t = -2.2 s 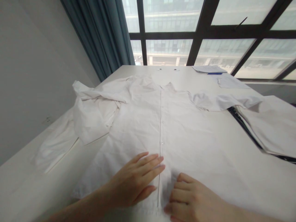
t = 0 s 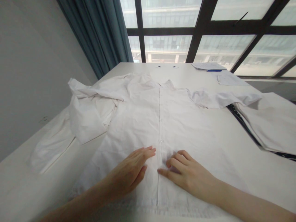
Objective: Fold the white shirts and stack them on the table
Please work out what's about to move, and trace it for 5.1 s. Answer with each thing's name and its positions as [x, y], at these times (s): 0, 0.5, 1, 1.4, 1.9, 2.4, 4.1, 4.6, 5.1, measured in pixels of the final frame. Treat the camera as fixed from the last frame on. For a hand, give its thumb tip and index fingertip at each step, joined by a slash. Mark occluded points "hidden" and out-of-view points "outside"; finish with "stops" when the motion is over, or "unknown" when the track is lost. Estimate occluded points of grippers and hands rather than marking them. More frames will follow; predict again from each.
left hand: [142, 165]/[157, 154] [142, 159]/[151, 148] [143, 160]/[152, 147] [144, 163]/[152, 148] [145, 163]/[158, 150] [158, 178]/[169, 151] [159, 96]/[158, 92] [159, 96]/[158, 91] [158, 94]/[156, 87]
right hand: [169, 176]/[158, 171] [167, 176]/[158, 172] [161, 162]/[164, 165] [160, 180]/[159, 174] [167, 221]/[156, 207] [191, 163]/[181, 149] [176, 91]/[175, 87] [170, 89]/[174, 81] [172, 87]/[169, 84]

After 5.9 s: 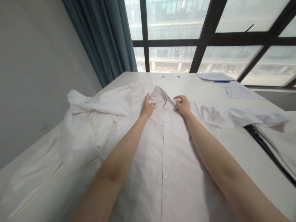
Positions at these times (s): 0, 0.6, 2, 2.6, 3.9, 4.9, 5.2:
left hand: [153, 104]/[149, 92] [155, 101]/[158, 93] [153, 103]/[154, 100] [155, 104]/[161, 98] [163, 110]/[164, 107] [164, 109]/[163, 109] [165, 111]/[165, 111]
right hand: [178, 103]/[173, 99] [179, 101]/[174, 98] [176, 102]/[176, 98] [177, 102]/[172, 98] [172, 111]/[166, 106] [168, 110]/[168, 110] [171, 109]/[169, 110]

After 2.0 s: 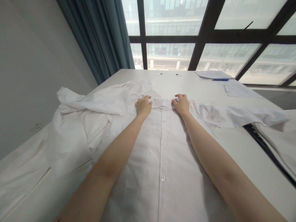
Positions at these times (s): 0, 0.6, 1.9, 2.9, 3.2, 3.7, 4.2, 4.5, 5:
left hand: [151, 102]/[151, 98] [153, 103]/[159, 97] [160, 109]/[162, 106] [162, 108]/[161, 108] [163, 110]/[163, 110] [161, 108]/[162, 104] [160, 107]/[161, 108] [159, 107]/[161, 102] [158, 108]/[162, 101]
right hand: [174, 100]/[175, 97] [176, 101]/[171, 96] [170, 110]/[165, 105] [166, 109]/[166, 109] [169, 108]/[167, 109] [171, 104]/[168, 105] [169, 106]/[169, 109] [170, 107]/[166, 103] [172, 108]/[164, 101]

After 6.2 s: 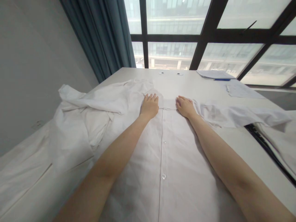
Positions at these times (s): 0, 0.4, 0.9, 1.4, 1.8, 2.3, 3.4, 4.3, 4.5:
white button-up shirt: [163, 158] [163, 158] [163, 157] [162, 156] [164, 169] [167, 170] [161, 162] [162, 164] [162, 164]
left hand: [158, 104]/[158, 97] [166, 109]/[167, 103] [165, 109]/[167, 104] [169, 113]/[168, 104] [162, 103]/[170, 107] [145, 172]/[150, 153] [143, 162]/[150, 154] [143, 160]/[149, 153] [142, 167]/[149, 158]
right hand: [177, 103]/[176, 99] [177, 104]/[176, 99] [197, 101]/[194, 96] [270, 105]/[257, 104] [242, 157]/[229, 123] [210, 127]/[202, 118] [198, 104]/[198, 106] [185, 117]/[183, 110] [182, 121]/[180, 114]

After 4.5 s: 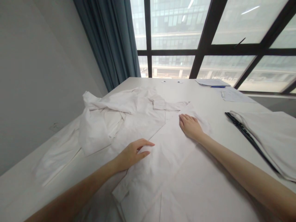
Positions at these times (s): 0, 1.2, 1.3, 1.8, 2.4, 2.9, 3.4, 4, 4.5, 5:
left hand: [149, 152]/[154, 147] [130, 162]/[141, 161] [131, 164]/[144, 162] [139, 178]/[150, 164] [133, 164]/[136, 168] [131, 160]/[131, 161] [143, 192]/[159, 177] [144, 196]/[159, 178] [145, 199]/[160, 179] [145, 201]/[160, 180]
right hand: [182, 121]/[180, 115] [193, 138]/[187, 133] [192, 140]/[185, 134] [191, 143]/[181, 137] [191, 143]/[182, 138] [191, 143]/[182, 138] [183, 147]/[173, 141] [178, 126]/[175, 119] [185, 113]/[186, 108] [187, 108]/[188, 104]

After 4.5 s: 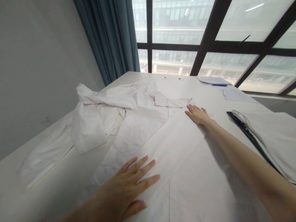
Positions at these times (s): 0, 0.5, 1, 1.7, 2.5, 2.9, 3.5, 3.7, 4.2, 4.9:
left hand: [142, 201]/[159, 180] [142, 203]/[159, 181] [143, 202]/[158, 181] [146, 211]/[159, 180] [143, 192]/[154, 168] [141, 189]/[152, 166] [88, 133]/[84, 121] [79, 129]/[81, 123] [144, 194]/[158, 182] [137, 117]/[139, 109]
right hand: [186, 111]/[187, 106] [188, 106]/[189, 102] [174, 126]/[169, 119] [191, 119]/[189, 113] [184, 126]/[180, 118] [188, 123]/[184, 116] [188, 123]/[184, 116] [188, 123]/[184, 117] [182, 129]/[174, 123] [178, 182]/[171, 182]

